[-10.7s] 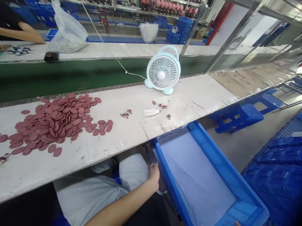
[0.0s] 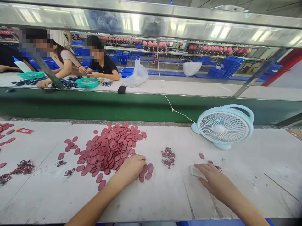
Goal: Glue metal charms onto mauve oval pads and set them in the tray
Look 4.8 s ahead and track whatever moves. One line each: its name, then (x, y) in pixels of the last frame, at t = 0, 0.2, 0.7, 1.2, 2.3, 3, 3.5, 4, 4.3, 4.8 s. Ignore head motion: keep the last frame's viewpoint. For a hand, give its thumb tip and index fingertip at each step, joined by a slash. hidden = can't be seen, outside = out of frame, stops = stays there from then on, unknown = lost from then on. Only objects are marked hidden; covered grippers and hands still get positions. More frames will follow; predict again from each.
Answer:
translucent glue bottle: (197, 171) (201, 172) (196, 190) (175, 192) (186, 200) (173, 202) (172, 204) (176, 207) (180, 203) (192, 173)
mauve oval pad: hidden hidden (157, 207) (158, 203) (152, 205) (151, 203) (150, 203) (151, 202) (151, 202) (146, 200)
left hand: (143, 165)/(143, 175) (142, 163)/(145, 167) (159, 205)/(156, 204) (157, 200)/(164, 198) (151, 204)/(156, 197) (148, 204)/(155, 197) (148, 204)/(154, 197) (148, 204)/(154, 196) (148, 204)/(154, 196) (143, 198)/(147, 193)
right hand: (202, 176)/(194, 167) (202, 175)/(197, 166) (197, 180)/(189, 186) (177, 185)/(168, 186) (181, 199)/(175, 191) (164, 199)/(164, 192) (161, 202)/(163, 195) (167, 207)/(165, 196) (177, 203)/(172, 194) (201, 172)/(194, 166)

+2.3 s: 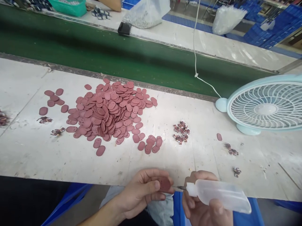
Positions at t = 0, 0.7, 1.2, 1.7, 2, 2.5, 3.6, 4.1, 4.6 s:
translucent glue bottle: (219, 195) (207, 199) (206, 201) (209, 203) (217, 201) (210, 152) stops
mauve oval pad: (163, 184) (162, 182) (161, 182) (162, 181) (162, 181) (155, 177) (155, 187) (159, 185) (158, 186)
small metal charm: hidden hidden hidden hidden hidden hidden (172, 157) (167, 186) (164, 185)
left hand: (162, 183)/(167, 175) (159, 184)/(167, 175) (159, 184)/(165, 175) (160, 183)/(166, 174) (160, 183)/(165, 174) (152, 176)/(156, 169) (154, 185)/(157, 178) (156, 188)/(156, 178) (159, 191)/(155, 194)
right hand: (218, 198)/(199, 177) (188, 190)/(185, 178) (183, 192)/(183, 180) (189, 198)/(184, 181) (207, 197)/(195, 181) (233, 159)/(222, 150) (172, 161)/(170, 157) (167, 191)/(164, 187) (163, 191)/(160, 186)

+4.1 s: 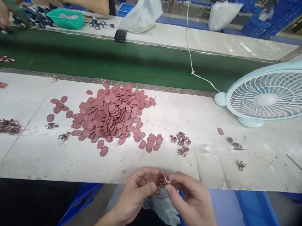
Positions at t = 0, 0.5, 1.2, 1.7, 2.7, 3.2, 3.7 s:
mauve oval pad: (160, 180) (160, 181) (163, 179) (185, 184) hidden hidden hidden
small metal charm: (168, 180) (165, 180) (167, 176) (192, 185) hidden hidden hidden
left hand: (157, 183)/(158, 173) (160, 185)/(157, 188) (161, 184)/(160, 186) (160, 173)/(165, 165) unknown
right hand: (168, 185)/(165, 182) (165, 185)/(161, 181) (168, 181)/(165, 179) (195, 186)/(191, 181) unknown

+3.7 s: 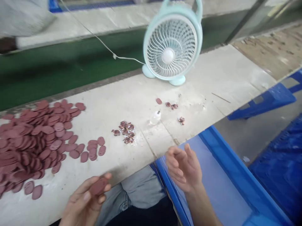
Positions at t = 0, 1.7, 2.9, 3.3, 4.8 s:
translucent glue bottle: (155, 119) (135, 166) (118, 170) (135, 151) (121, 132)
mauve oval pad: (98, 186) (94, 177) (89, 180) (93, 179) (88, 180)
left hand: (95, 190)/(95, 180) (93, 182)/(96, 169) (88, 184)/(91, 171) (93, 183)/(95, 171) (86, 187)/(87, 176)
right hand: (185, 143)/(167, 154) (109, 175)/(115, 158) (101, 177)/(103, 163) (129, 150)/(124, 145) (89, 186)/(91, 184)

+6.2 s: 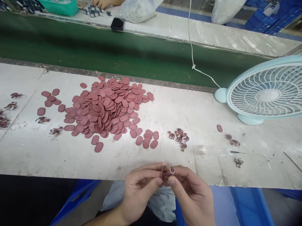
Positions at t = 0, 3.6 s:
left hand: (162, 180)/(164, 176) (137, 175)/(147, 166)
right hand: (169, 177)/(168, 173) (250, 205)/(232, 207)

